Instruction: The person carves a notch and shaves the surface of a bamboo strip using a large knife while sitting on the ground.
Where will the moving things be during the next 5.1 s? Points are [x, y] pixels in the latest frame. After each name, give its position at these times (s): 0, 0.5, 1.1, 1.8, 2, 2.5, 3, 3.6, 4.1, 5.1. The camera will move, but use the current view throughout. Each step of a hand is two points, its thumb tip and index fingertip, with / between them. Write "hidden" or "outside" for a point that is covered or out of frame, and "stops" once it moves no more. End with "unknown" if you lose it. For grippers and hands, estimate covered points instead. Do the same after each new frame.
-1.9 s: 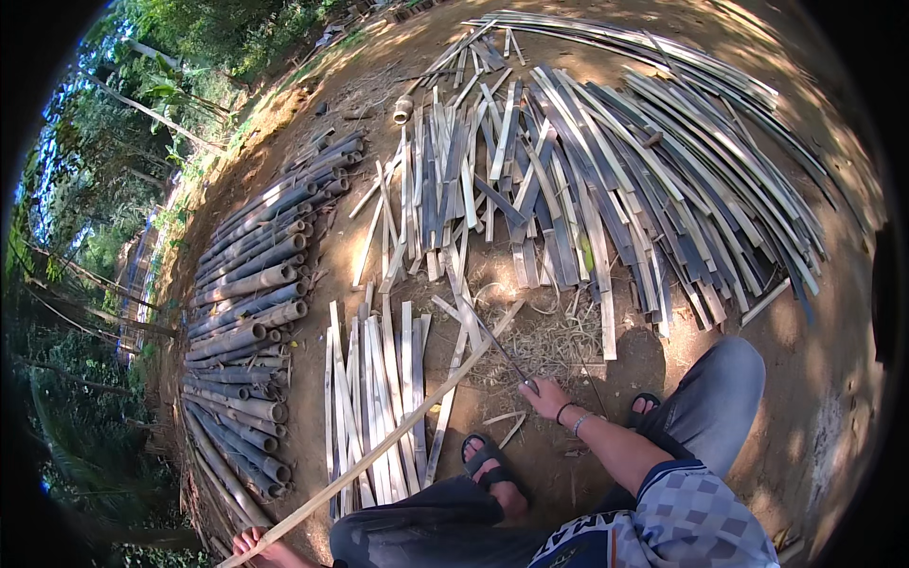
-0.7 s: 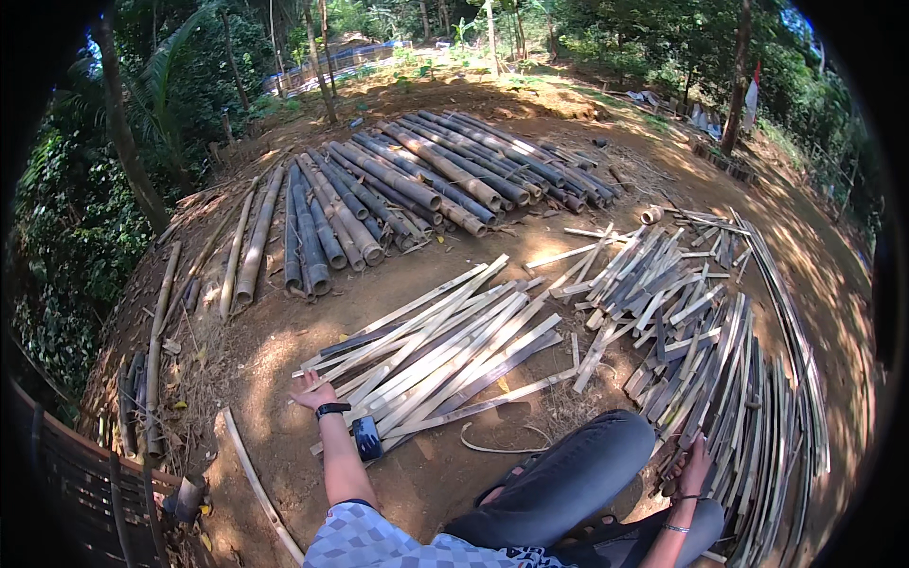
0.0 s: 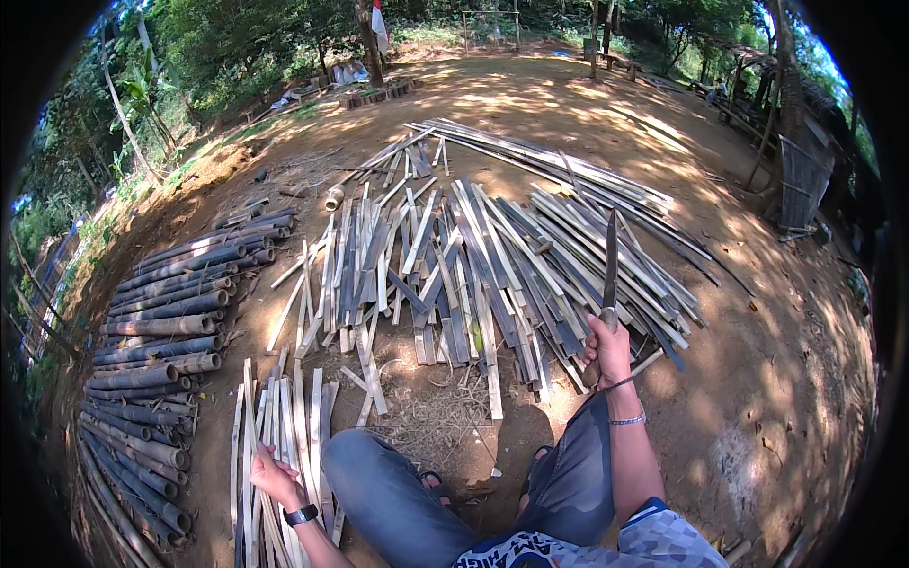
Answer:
large knife: [611, 281] [609, 291] [657, 302] [665, 312] [658, 316] [610, 318] [599, 313] [530, 304] [483, 344] [373, 413]
bamboo strip with dark patch: hidden hidden [489, 249] [493, 249] [476, 260] [412, 307] [366, 340] [316, 437] [281, 400] [292, 411]
left hand: [255, 446]/[275, 452] [488, 333]/[477, 322] [509, 288]/[491, 285] [500, 300]/[493, 299] [452, 326]/[447, 317] [270, 321]/[255, 304] [161, 338]/[193, 327] [129, 519]/[159, 496] [131, 400]/[164, 390] [120, 430]/[148, 427]
right hand: [590, 316]/[598, 327] [594, 336]/[595, 337] [637, 357]/[635, 356] [638, 364]/[636, 366] [627, 360]/[628, 358] [574, 353]/[582, 357] [569, 343]/[577, 347] [514, 343]/[524, 348] [486, 397]/[493, 397] [394, 450]/[398, 456]

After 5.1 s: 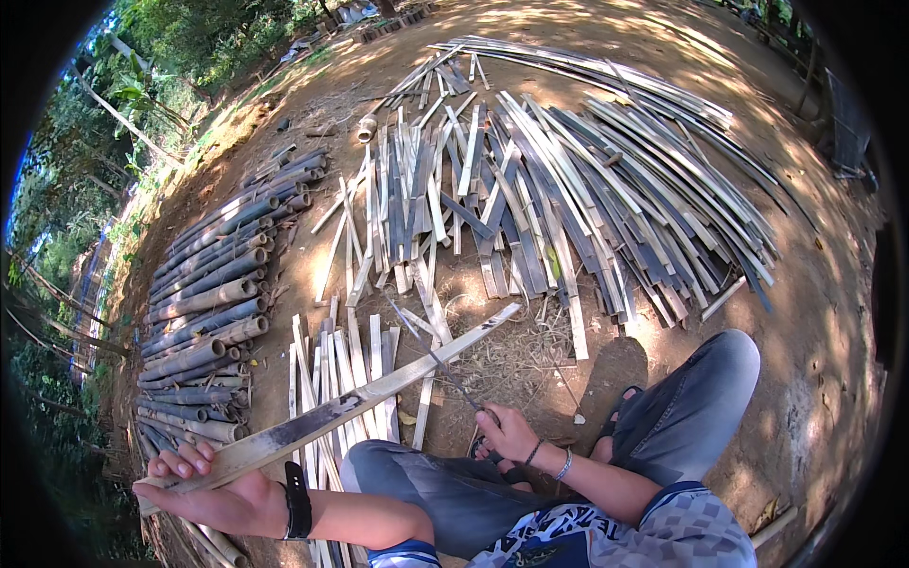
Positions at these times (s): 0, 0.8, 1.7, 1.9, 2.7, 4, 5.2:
large knife: [447, 372] [374, 413] [396, 399] [460, 364] [420, 388] [451, 367] [461, 374]
bamboo strip with dark patch: [348, 405] [354, 415] [360, 415] [361, 414] [367, 412] [371, 412] [336, 432]
left hand: [138, 487]/[168, 473] [142, 504]/[174, 485] [147, 521]/[180, 498] [145, 518]/[179, 497] [146, 518]/[181, 502] [144, 519]/[182, 504] [140, 548]/[131, 504]
right hand: [475, 417]/[479, 420] [447, 459]/[452, 452] [463, 451]/[471, 448] [488, 408]/[492, 416] [477, 428]/[482, 427] [486, 417]/[493, 423] [486, 414]/[493, 426]

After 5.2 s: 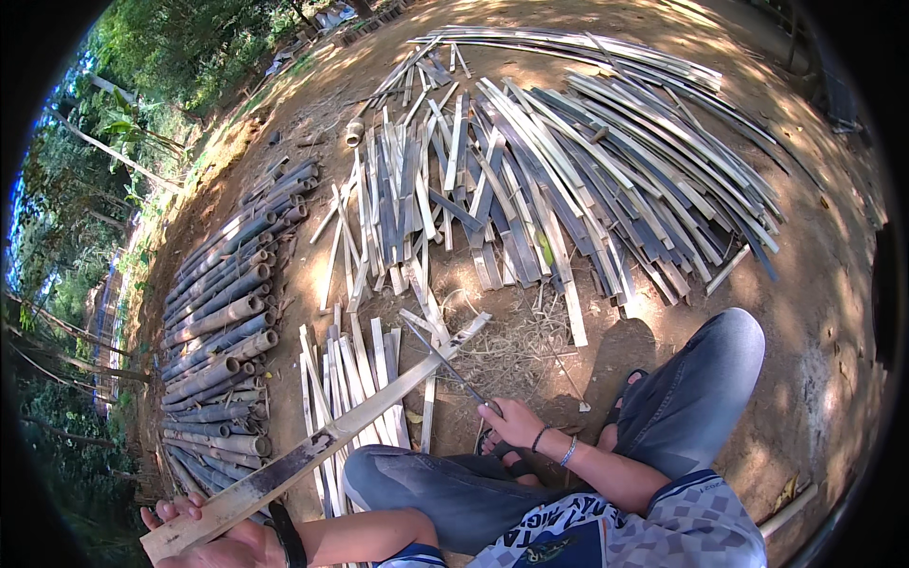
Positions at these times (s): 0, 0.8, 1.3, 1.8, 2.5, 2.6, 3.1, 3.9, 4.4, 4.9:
large knife: [454, 372] [448, 370] [490, 340] [486, 338] [346, 428] [361, 413] [376, 405] [406, 397] [393, 398] [373, 404]
bamboo strip with dark patch: [324, 440] [321, 433] [320, 432] [319, 433] [301, 446] [302, 446] [306, 451] [329, 437] stops
left hand: [159, 550]/[151, 514] [169, 546]/[168, 492] [168, 543]/[170, 492] [167, 551]/[166, 495] [173, 562]/[179, 521] [176, 563]/[182, 523] outside/[188, 532] outside/[192, 537] stops
right hand: [481, 410]/[491, 421] [477, 396]/[487, 401] [504, 375]/[514, 390] [501, 370]/[507, 390] [419, 483]/[424, 467] [427, 468]/[436, 456] [437, 456]/[450, 448] [452, 438]/[465, 446] [449, 439]/[464, 451] [440, 451]/[448, 451]

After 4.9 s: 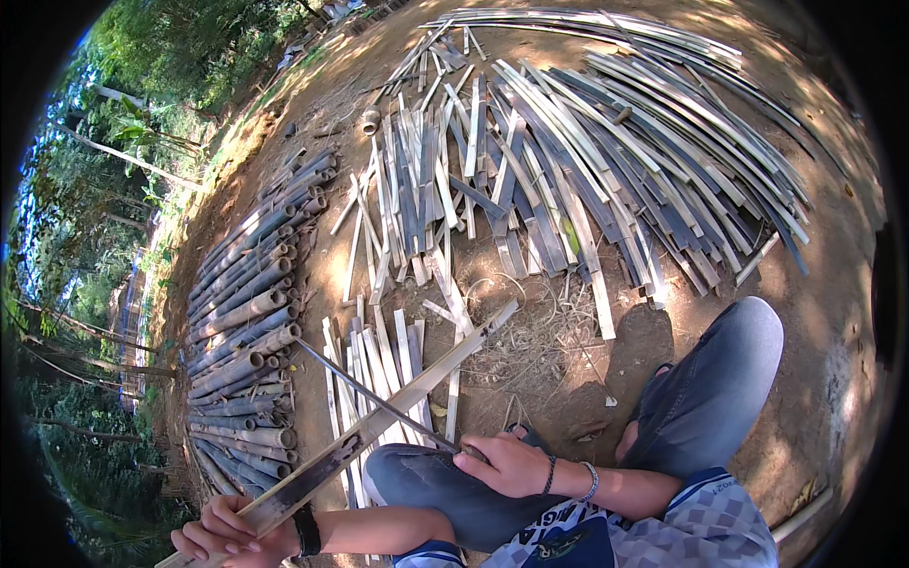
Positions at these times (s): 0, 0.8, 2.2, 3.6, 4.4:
large knife: [391, 409] [402, 409] [432, 382] [496, 339] [504, 332]
left hand: outside/[205, 553] outside outside outside outside
right hand: [459, 458]/[468, 456] [466, 462]/[475, 461] [480, 426]/[488, 429] [512, 370]/[520, 388] [517, 364]/[519, 388]

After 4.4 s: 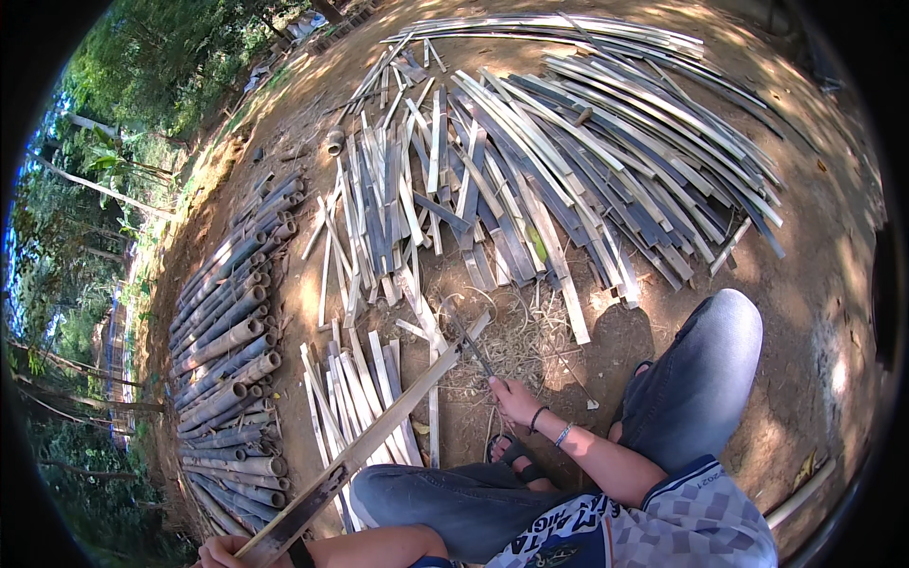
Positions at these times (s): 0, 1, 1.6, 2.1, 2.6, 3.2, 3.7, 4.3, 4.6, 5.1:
large knife: [474, 348] [468, 352] [420, 398] [422, 395] [366, 446] [356, 455] [360, 450] [359, 452] [376, 439] [358, 456]
bamboo strip with dark patch: [338, 471] [338, 471] [333, 467] [323, 465] [316, 474] [318, 483] [319, 481] stops
left hand: outside outside outside/[176, 567] outside/[180, 545] outside/[184, 551] outside/[187, 562] stops
right hand: [490, 378]/[495, 402] [491, 381]/[498, 401] [459, 434]/[471, 435] [455, 439]/[469, 448] [430, 495]/[439, 488] [429, 505]/[437, 487] [431, 500]/[444, 490] [432, 494]/[441, 483] stops

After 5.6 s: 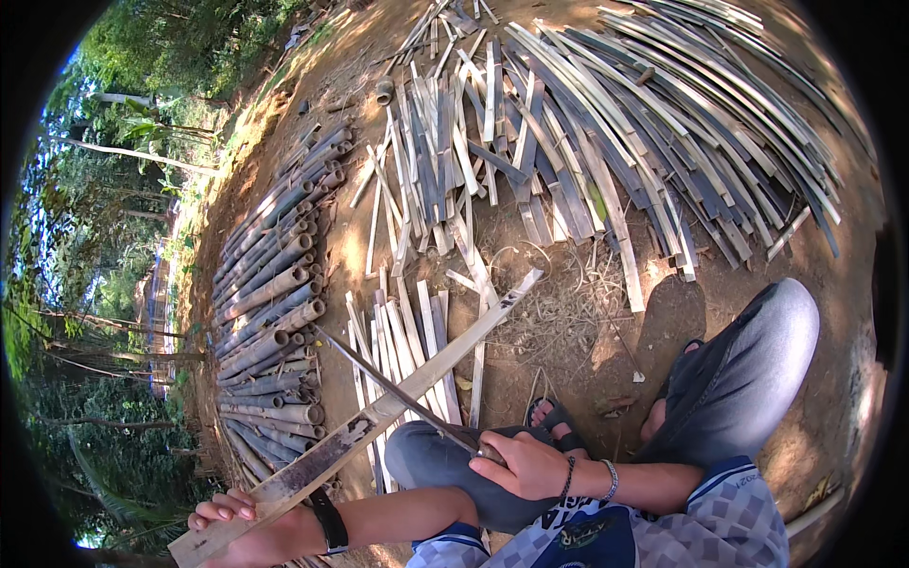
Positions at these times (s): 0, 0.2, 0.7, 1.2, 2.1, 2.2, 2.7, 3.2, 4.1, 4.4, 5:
large knife: [409, 402] [428, 388] [433, 377] [406, 399] [385, 424] [377, 431] [404, 398] [451, 359] [530, 326] [423, 379] [468, 354]
right hand: [476, 456]/[490, 446] [479, 450]/[492, 441] [480, 445]/[493, 434] [476, 466]/[488, 451] [476, 481]/[487, 459] [477, 472]/[489, 451] [486, 440]/[498, 430] [492, 420]/[506, 411] [530, 370]/[541, 378] [492, 429]/[502, 417] [502, 402]/[510, 403]

